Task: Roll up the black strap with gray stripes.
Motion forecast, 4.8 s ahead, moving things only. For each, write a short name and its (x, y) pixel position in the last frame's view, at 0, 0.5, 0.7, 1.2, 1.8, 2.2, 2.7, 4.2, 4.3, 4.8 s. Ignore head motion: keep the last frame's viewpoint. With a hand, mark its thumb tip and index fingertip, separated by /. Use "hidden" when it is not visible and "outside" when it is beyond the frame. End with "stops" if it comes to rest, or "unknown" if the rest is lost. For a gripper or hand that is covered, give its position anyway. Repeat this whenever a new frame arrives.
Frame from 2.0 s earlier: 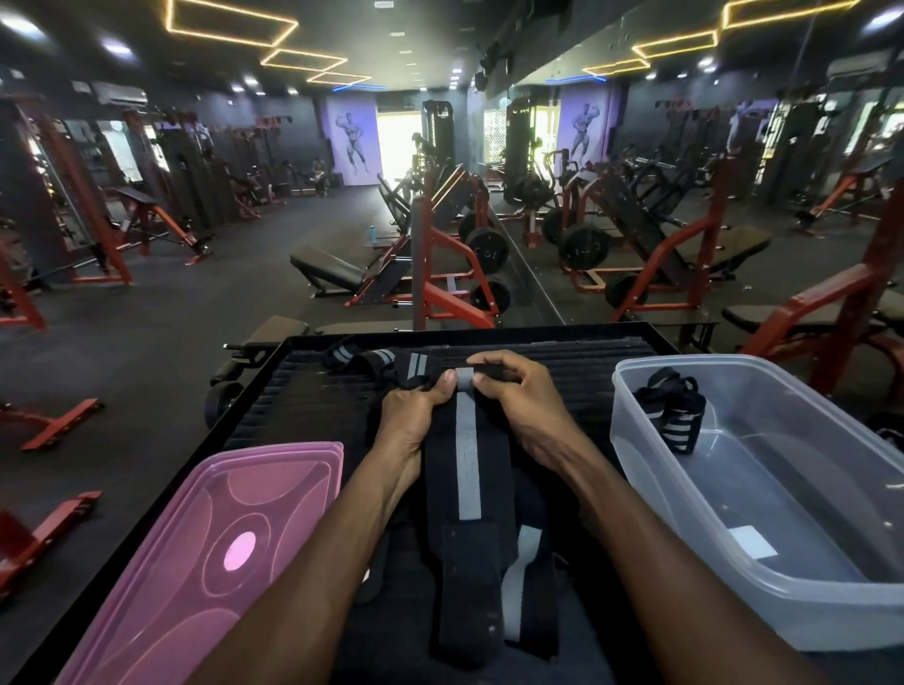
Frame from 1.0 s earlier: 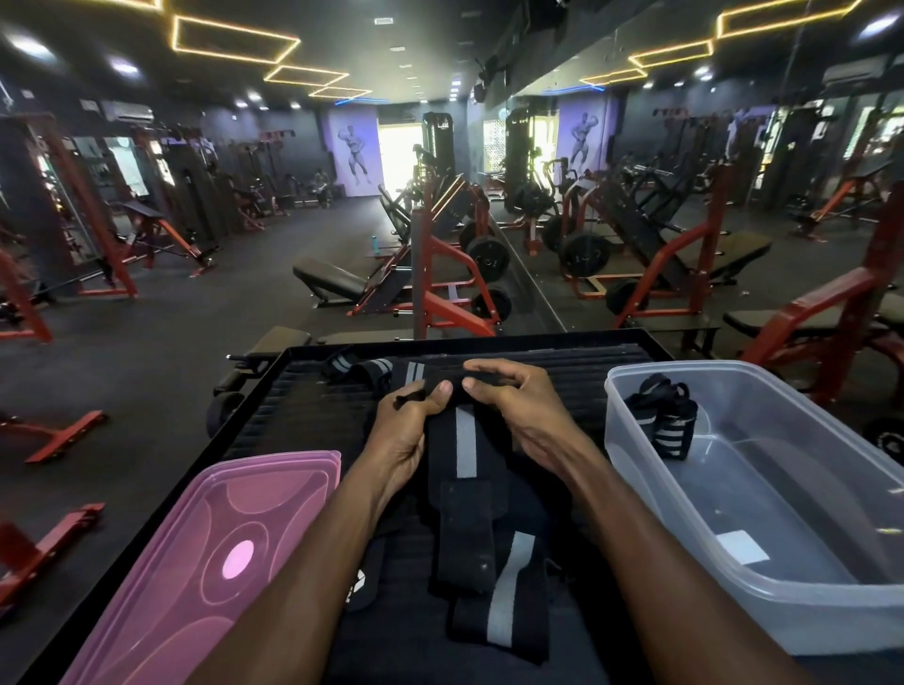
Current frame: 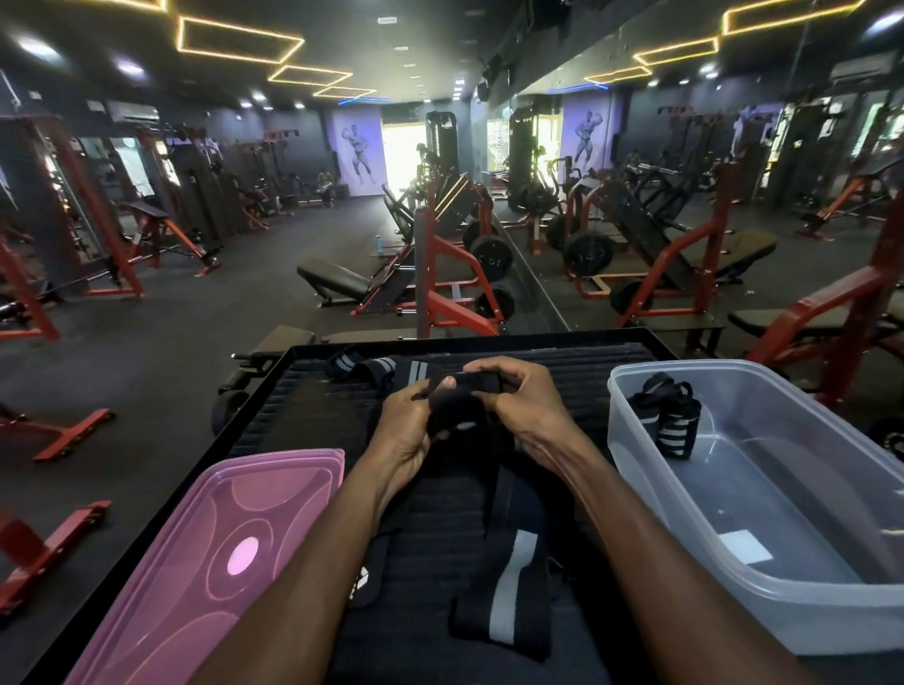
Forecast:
black strap with gray stripe: (460, 400) (467, 385) (463, 388) (475, 381) (477, 384) (482, 387) (481, 392) hidden hidden hidden
black strap with gray stripe: (517, 558) (517, 558) (517, 558) (517, 558) (517, 558) (517, 558) (517, 558) (485, 500) (483, 479) (483, 442)
left hand: (454, 391)/(461, 385) (459, 381)/(462, 387) (458, 396)/(460, 375) (462, 387)/(465, 381) (466, 387)/(466, 384) (466, 392)/(458, 368) (463, 392)/(428, 372) (442, 420)/(458, 388) (440, 405)/(449, 371) (468, 382)/(474, 382)
right hand: (464, 394)/(462, 372) (469, 394)/(466, 373) (466, 380)/(464, 376) (464, 398)/(466, 370) (472, 398)/(472, 383) (477, 389)/(474, 385) (471, 407)/(474, 399) (529, 395)/(552, 397) (507, 364)/(522, 397) (485, 365)/(485, 371)

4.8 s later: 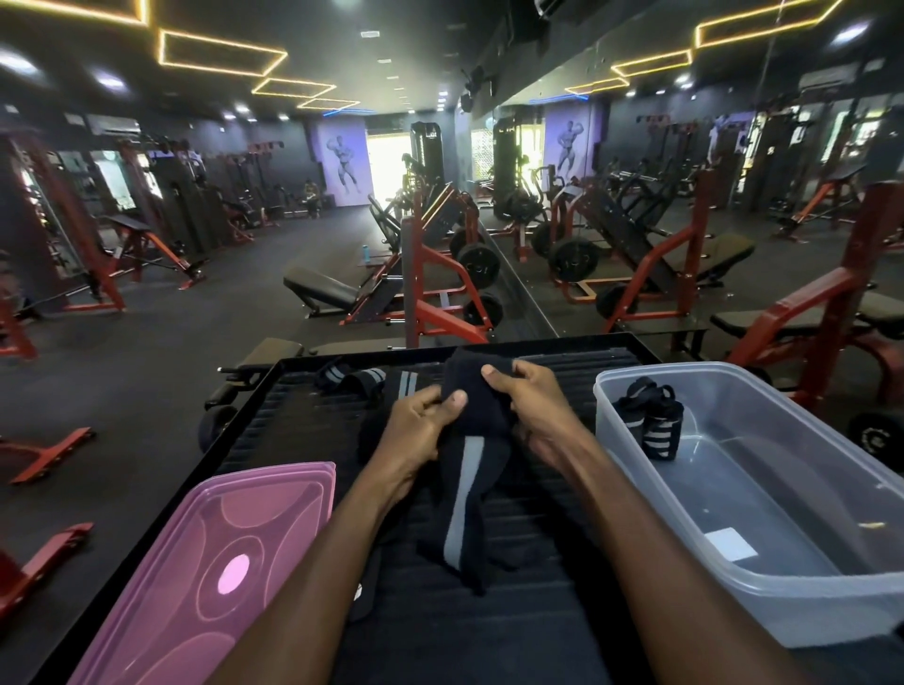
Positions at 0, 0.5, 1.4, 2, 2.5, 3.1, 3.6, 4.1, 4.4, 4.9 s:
black strap with gray stripe: (472, 452) (458, 403) (451, 400) (480, 402) (499, 391) (449, 391) (450, 426) (476, 480) (487, 509) (488, 483)
left hand: (457, 391)/(463, 392) (405, 376)/(380, 349) (395, 361)/(387, 346) (463, 420)/(455, 400) (462, 445)/(465, 432) (443, 390)/(413, 370) (413, 409)/(415, 402) (481, 477)/(465, 486) (425, 435)/(424, 434) (424, 396)/(437, 382)
right hand: (473, 374)/(474, 380) (456, 374)/(469, 338) (472, 366)/(486, 392) (498, 403)/(489, 399) (513, 370)/(500, 374) (482, 360)/(478, 335) (479, 374)/(475, 365) (468, 382)/(478, 349) (456, 394)/(455, 387) (463, 376)/(471, 402)

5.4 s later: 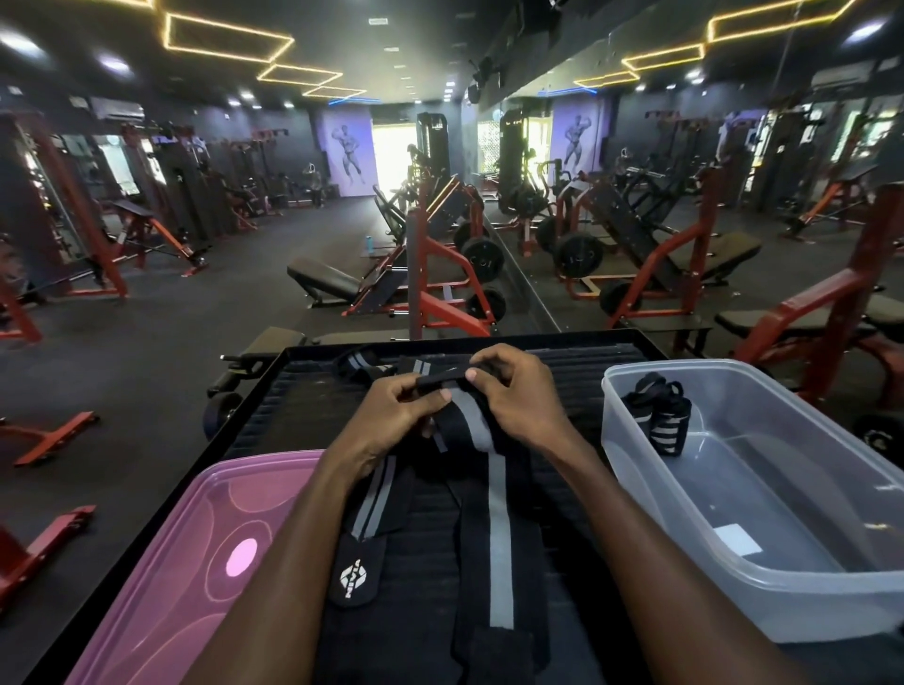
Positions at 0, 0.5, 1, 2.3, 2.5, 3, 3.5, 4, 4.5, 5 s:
right hand: (469, 370)/(471, 366) (509, 371)/(495, 364) (473, 395)/(463, 384) (483, 377)/(473, 376) (478, 396)/(469, 383) (485, 391)/(466, 384) (482, 383)/(473, 373) (486, 382)/(479, 386) (481, 382)/(477, 382) (481, 384)/(478, 372)

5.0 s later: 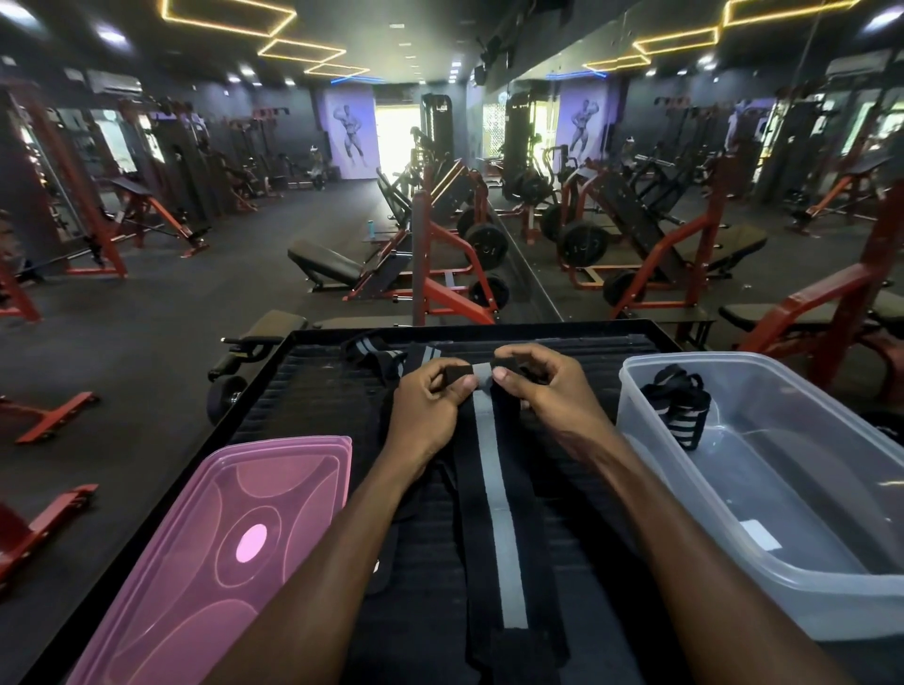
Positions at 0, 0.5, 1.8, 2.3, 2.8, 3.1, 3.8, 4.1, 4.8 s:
black strap with gray stripe: (492, 463) (491, 475) (480, 470) (495, 471) (492, 466) (501, 463) (507, 452) (496, 445) (475, 440)
left hand: (472, 380)/(475, 369) (473, 384)/(475, 382) (478, 412)/(482, 393) (481, 408)/(483, 402) (484, 413)/(475, 397) (485, 400)/(485, 406) (478, 382)/(486, 397) (472, 386)/(482, 393) (457, 383)/(462, 381)
right hand: (497, 372)/(494, 360) (491, 384)/(486, 374) (493, 399)/(489, 393) (495, 421)/(488, 389) (497, 413)/(491, 389) (500, 409)/(494, 392) (506, 394)/(498, 373) (506, 381)/(495, 371) (537, 386)/(527, 377)

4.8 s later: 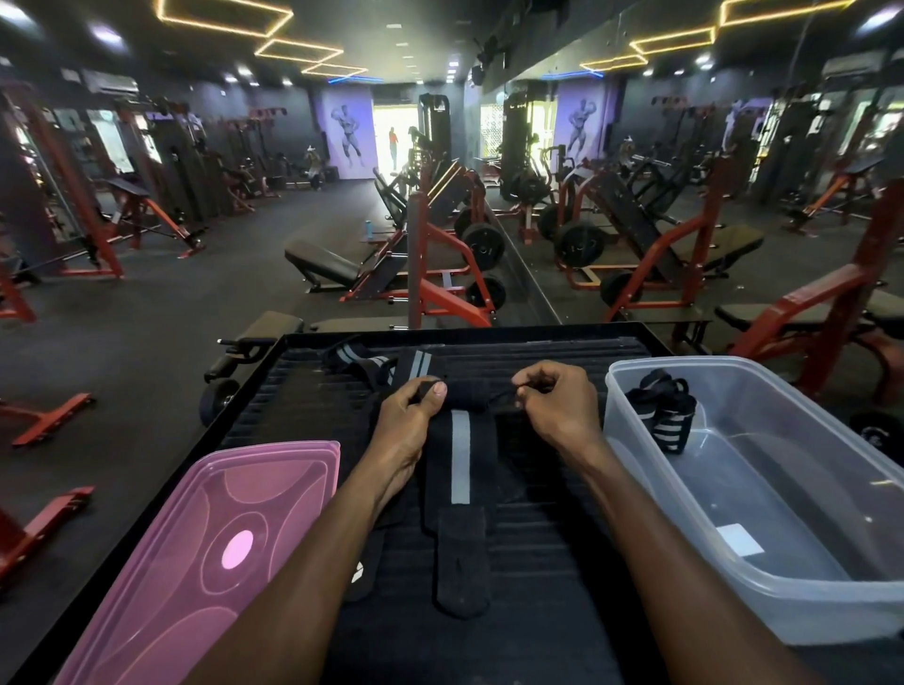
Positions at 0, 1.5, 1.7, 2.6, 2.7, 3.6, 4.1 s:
black strap with gray stripe: (462, 445) (467, 442) (462, 446) (462, 436) (461, 430) stops
right hand: (525, 391)/(514, 382) (486, 395)/(476, 386) (481, 401)/(468, 398) (477, 405)/(473, 376) (475, 394)/(471, 384) (477, 395)/(462, 377) (468, 391)/(459, 377)

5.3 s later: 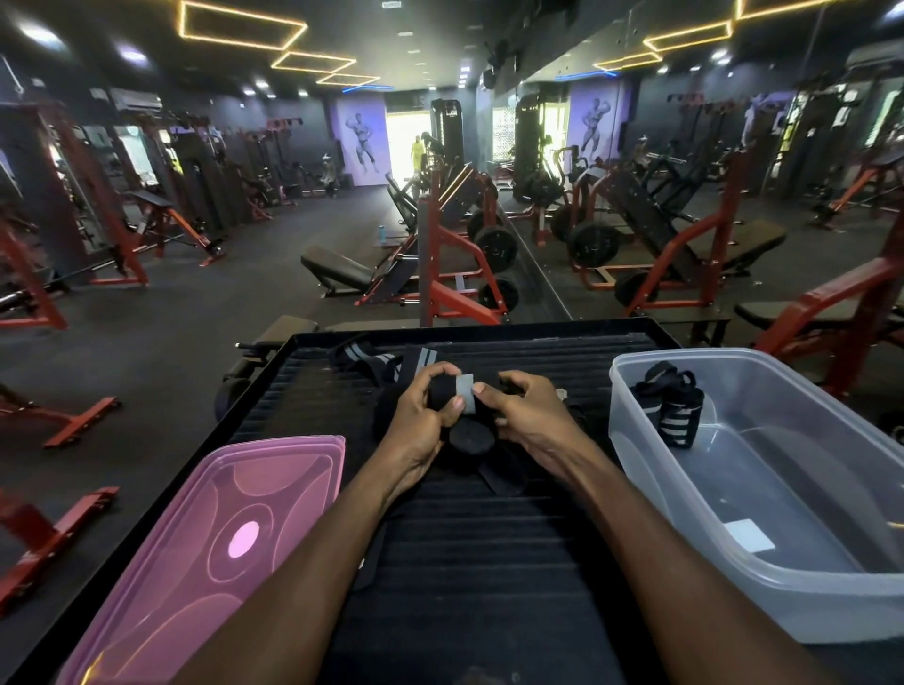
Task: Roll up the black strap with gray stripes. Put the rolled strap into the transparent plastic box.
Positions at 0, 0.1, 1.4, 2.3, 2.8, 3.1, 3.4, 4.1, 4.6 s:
black strap with gray stripe: (564, 400) (564, 400) (564, 400) (564, 400) (562, 409) (564, 407) (556, 403) (666, 375) (670, 413)
black strap with gray stripe: (466, 403) (470, 401) (479, 390) (632, 366) (688, 441) (673, 427) (672, 415) (684, 344) (719, 421)
left hand: (464, 403)/(463, 374) (467, 398)/(465, 375) (484, 422)/(474, 378) (525, 420)/(537, 417) (588, 440)/(549, 397) (581, 433)/(545, 389) (575, 422)/(534, 376) (680, 399)/(669, 304) (664, 402)/(654, 382)
right hand: (473, 386)/(473, 383) (473, 390)/(474, 380) (475, 402)/(482, 382) (632, 366)/(649, 357) (698, 447)/(700, 433) (661, 434)/(663, 426) (660, 418)/(672, 416) (661, 332)/(671, 312) (713, 437)/(722, 406)

